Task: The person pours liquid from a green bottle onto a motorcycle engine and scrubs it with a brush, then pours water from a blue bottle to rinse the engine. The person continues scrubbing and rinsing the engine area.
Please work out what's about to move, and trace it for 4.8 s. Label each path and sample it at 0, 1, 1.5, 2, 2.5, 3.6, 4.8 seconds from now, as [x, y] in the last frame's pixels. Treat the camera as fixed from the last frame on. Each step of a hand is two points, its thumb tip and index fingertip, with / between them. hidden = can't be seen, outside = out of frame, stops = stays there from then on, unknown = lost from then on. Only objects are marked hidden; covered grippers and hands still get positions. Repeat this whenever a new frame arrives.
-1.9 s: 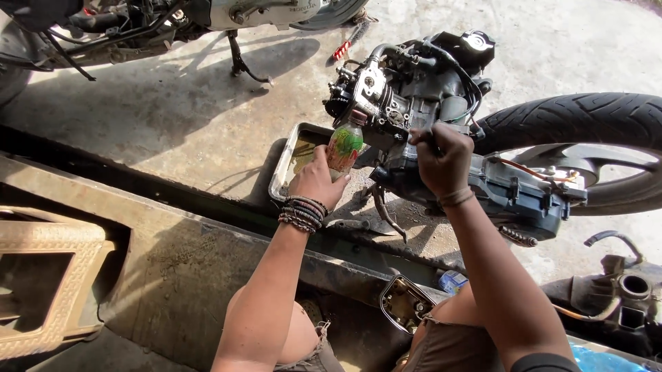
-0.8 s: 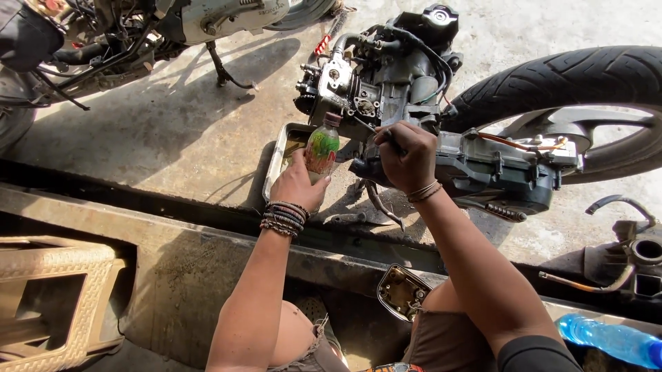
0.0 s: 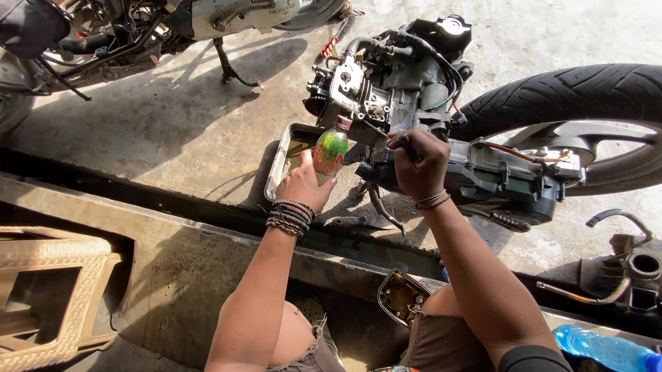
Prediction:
green-labeled plastic bottle: [330, 152] [332, 153] [331, 154] [343, 158] [351, 157] stops
thin metal T-handle tool: [389, 136] [398, 133] [400, 135] [415, 127] [409, 138] [406, 147] [404, 147]
left hand: [332, 181]/[308, 157] [330, 181]/[311, 158] [331, 182]/[311, 158] [339, 187]/[322, 162] [346, 185]/[329, 161] [348, 191]/[329, 167] [345, 189]/[327, 168]
right hand: [402, 145]/[392, 153] [412, 144]/[402, 151] [416, 145]/[405, 150] [431, 136]/[418, 138] [417, 147]/[407, 154] [415, 156]/[409, 165] [411, 155]/[403, 161]

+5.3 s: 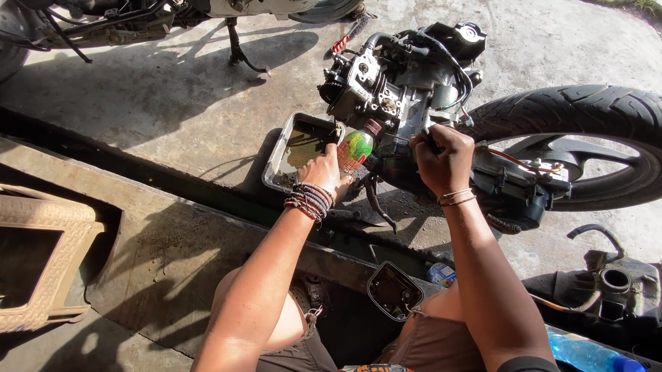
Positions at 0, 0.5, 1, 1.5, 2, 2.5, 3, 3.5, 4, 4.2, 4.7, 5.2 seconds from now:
green-labeled plastic bottle: [355, 150] [353, 151] [349, 152] [349, 151] [343, 153] [332, 150] [325, 154] [395, 194] [481, 255] [494, 267] [487, 267] [429, 230]
thin metal T-handle tool: [422, 135] [416, 130] [415, 133] [417, 129] [395, 143] [410, 128] [408, 112] [510, 175] [618, 317] hidden hidden hidden
left hand: [348, 176]/[331, 153] [345, 177]/[329, 156] [344, 180]/[328, 156] [343, 178]/[329, 155] [337, 178]/[321, 154] [326, 176]/[311, 151] [312, 179]/[305, 152] [366, 214]/[381, 180] [451, 274]/[472, 239] [466, 286]/[484, 251] [457, 281]/[478, 250] [401, 252]/[413, 218]
right hand: [423, 142]/[414, 145] [418, 138]/[412, 142] [426, 137]/[417, 139] [433, 136]/[423, 137] [401, 152]/[399, 158] [425, 132]/[415, 136] [427, 113]/[421, 109] [538, 168]/[524, 159] [612, 303]/[598, 292] [535, 330]/[529, 325] [455, 341]/[464, 329] [482, 324]/[483, 314]

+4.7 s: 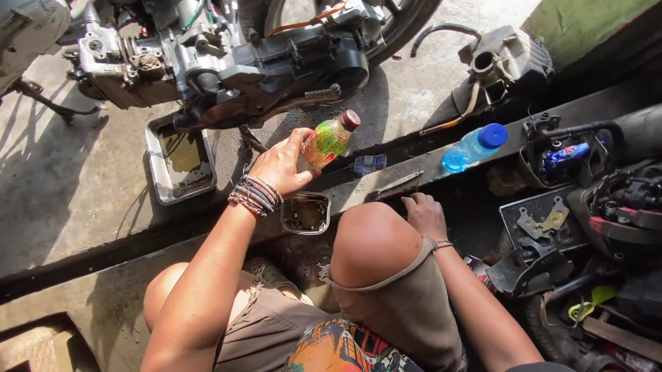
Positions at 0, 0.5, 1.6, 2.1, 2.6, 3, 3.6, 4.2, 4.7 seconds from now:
green-labeled plastic bottle: [326, 143] [248, 149] [76, 105] [87, 110] [111, 125] [110, 129] [115, 132] [122, 128] [120, 127]
small scrubbing brush: [398, 184] hidden [293, 85] [116, 91] [126, 68] [141, 67] [170, 81] [167, 70] [155, 34]
left hand: [310, 174]/[310, 135] [241, 186]/[231, 150] [86, 127]/[71, 98] [108, 138]/[71, 121] [130, 154]/[100, 141] [125, 161]/[90, 146] [128, 161]/[99, 142] [139, 155]/[110, 138] [136, 155]/[107, 138]
right hand: [402, 214]/[404, 198] [405, 185]/[402, 177] [316, 103]/[321, 102] [150, 86]/[146, 83] [164, 60]/[170, 64] [179, 56]/[187, 62] [197, 62]/[202, 66] [185, 59]/[190, 52] [173, 17]/[178, 22]

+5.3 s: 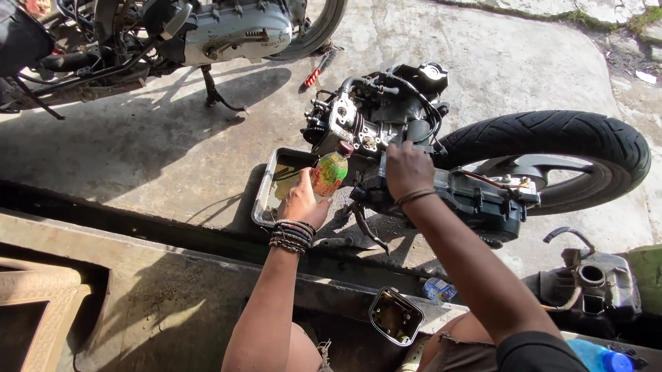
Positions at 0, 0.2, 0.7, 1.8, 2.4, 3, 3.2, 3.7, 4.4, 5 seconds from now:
green-labeled plastic bottle: [328, 175] [328, 174] [331, 175] [314, 170] stops
small scrubbing brush: [385, 157] [384, 156] [384, 151] [361, 143] [361, 140] [349, 152] [351, 133] [356, 131] [365, 111] [356, 113]
left hand: [326, 200]/[311, 170] [325, 199]/[309, 171] [329, 202]/[312, 172] [316, 197]/[293, 170] [312, 195]/[289, 172] [308, 195]/[288, 170] [309, 199]/[291, 172] [311, 200]/[288, 174] [312, 201]/[284, 175] [291, 203]/[287, 169]
right hand: [395, 164]/[394, 163] [399, 170]/[400, 167] [378, 183]/[381, 169] [363, 161]/[361, 155] [371, 146]/[369, 151] [349, 185]/[347, 161] [353, 160]/[350, 137] [362, 145]/[356, 136] [375, 110]/[372, 110] [362, 95]/[365, 97]

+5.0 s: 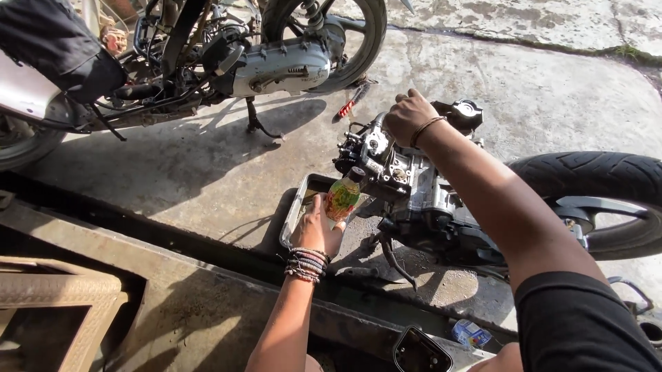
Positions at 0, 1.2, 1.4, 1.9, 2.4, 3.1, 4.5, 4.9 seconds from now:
green-labeled plastic bottle: [342, 196] [351, 198] [351, 198] [343, 199] [349, 201] [507, 315] outside outside
blue plastic water bottle: outside outside outside outside outside outside [617, 365] [360, 214]
small scrubbing brush: [388, 145] [399, 146] [389, 146] [391, 151] [384, 169] [564, 300] outside [502, 229]
left hand: [320, 229]/[319, 196] [349, 227]/[331, 196] [348, 224]/[326, 198] [343, 225]/[323, 198] [346, 223]/[331, 199] [493, 342]/[496, 306] outside/[595, 334] [359, 226]/[362, 199]
right hand: [395, 128]/[398, 130] [414, 133]/[408, 136] [410, 133]/[405, 135] [405, 147]/[402, 149] [403, 187]/[387, 173] [551, 331]/[548, 311] [639, 368]/outside [493, 250]/[496, 242]

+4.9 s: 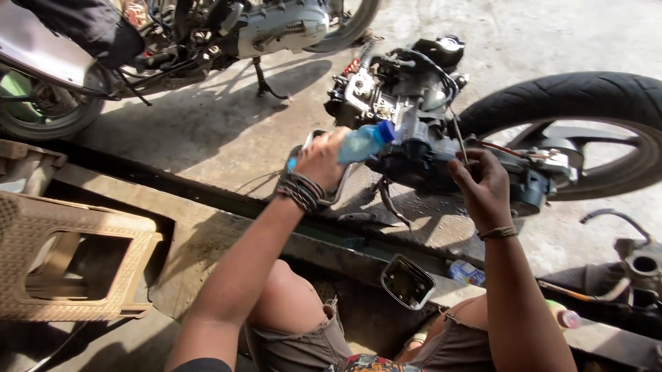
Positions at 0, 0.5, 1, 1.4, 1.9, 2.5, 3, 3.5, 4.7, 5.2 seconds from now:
blue plastic water bottle: [346, 149] [306, 84] [329, 70] [330, 71] [324, 75] [336, 71] [312, 124] [334, 151] [323, 96] [314, 103]
small scrubbing brush: [460, 142] [466, 132] [473, 131] [469, 132] [465, 134] [462, 134] [411, 135] [371, 126] [389, 109] [372, 114]
left hand: [345, 158]/[346, 132] [340, 93]/[320, 85] [363, 90]/[348, 77] [361, 94]/[351, 78] [356, 91]/[344, 81] [367, 93]/[353, 79] [326, 118]/[325, 116] [338, 161]/[331, 146] [357, 96]/[350, 98] [348, 103]/[338, 105]
right hand: [450, 160]/[457, 155] [455, 149]/[460, 145] [461, 149]/[466, 145] [457, 149]/[464, 145] [454, 150]/[461, 147] [451, 150]/[459, 147] [416, 137]/[420, 135] [381, 117]/[387, 123] [407, 119]/[411, 120] [388, 126]/[390, 128]

